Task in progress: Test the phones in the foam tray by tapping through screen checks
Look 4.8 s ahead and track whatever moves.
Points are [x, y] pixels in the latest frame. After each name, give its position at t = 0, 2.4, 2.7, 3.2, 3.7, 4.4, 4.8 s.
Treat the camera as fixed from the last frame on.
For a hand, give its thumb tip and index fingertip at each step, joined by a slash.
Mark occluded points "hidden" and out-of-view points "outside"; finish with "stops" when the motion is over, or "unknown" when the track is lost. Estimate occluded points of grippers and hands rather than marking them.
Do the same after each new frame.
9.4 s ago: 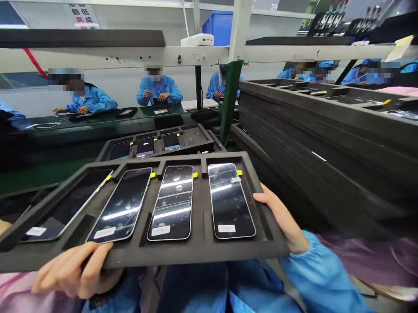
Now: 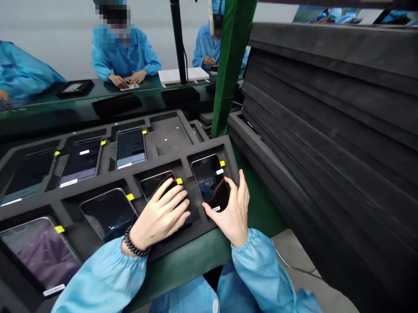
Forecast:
right hand: [205, 200]/[224, 178] [232, 212]/[223, 197] [229, 197]/[225, 169] [225, 201]/[215, 187] [242, 204]/[225, 201] [217, 190]/[209, 173] [226, 188]/[217, 170]

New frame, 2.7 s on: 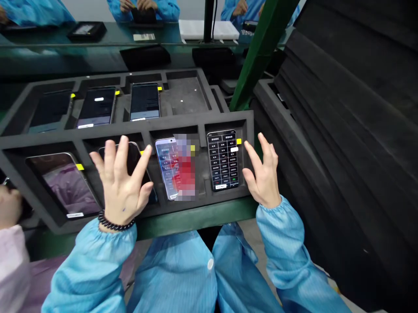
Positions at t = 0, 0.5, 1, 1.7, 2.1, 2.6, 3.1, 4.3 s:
left hand: [154, 182]/[150, 149] [166, 195]/[168, 167] [159, 223]/[174, 191] [168, 179]/[171, 151] [151, 197]/[152, 161] [166, 173]/[163, 146] [179, 168]/[181, 142] [158, 197]/[160, 168]
right hand: [242, 169]/[244, 141] [236, 172]/[228, 157] [256, 175]/[236, 172] [230, 160]/[225, 142] [240, 159]/[235, 140] [217, 155]/[213, 138] [231, 154]/[231, 134] [232, 167]/[224, 157]

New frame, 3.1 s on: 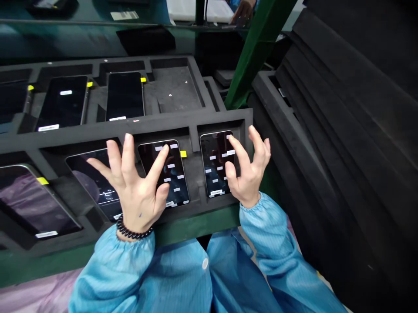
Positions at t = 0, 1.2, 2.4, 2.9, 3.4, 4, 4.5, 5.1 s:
left hand: [167, 180]/[168, 148] [142, 214]/[144, 180] [154, 212]/[156, 175] [150, 218]/[150, 191] [168, 210]/[168, 183] [153, 233]/[159, 200] [156, 224]/[159, 200] [135, 242]/[137, 206]
right hand: [228, 160]/[227, 137] [228, 173]/[220, 161] [223, 173]/[214, 159] [222, 186]/[212, 172] [225, 183]/[216, 169] [237, 192]/[226, 180] [223, 206]/[211, 191] [188, 218]/[183, 206]

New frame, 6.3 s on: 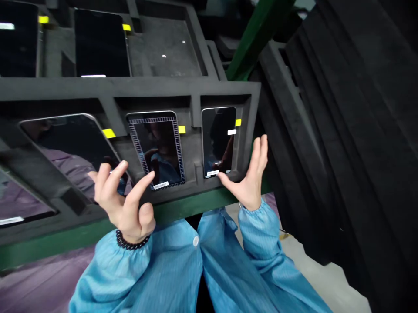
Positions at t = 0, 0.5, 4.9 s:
right hand: [218, 171]/[258, 137] [211, 171]/[247, 128] [234, 164]/[227, 155]

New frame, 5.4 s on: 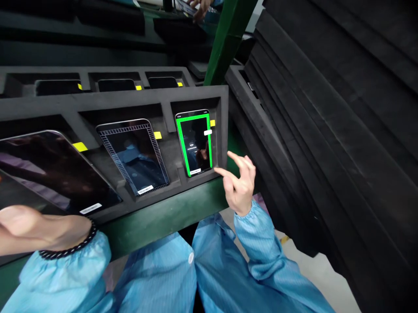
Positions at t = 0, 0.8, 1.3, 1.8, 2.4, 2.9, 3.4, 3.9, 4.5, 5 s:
right hand: [226, 175]/[213, 169] [111, 158]/[101, 138] [134, 202]/[132, 190] [116, 152]/[101, 130] [151, 148]/[143, 126] [171, 182]/[162, 175] [165, 174]/[157, 163] [125, 154]/[115, 134] [121, 167]/[106, 151] [112, 155]/[102, 135]

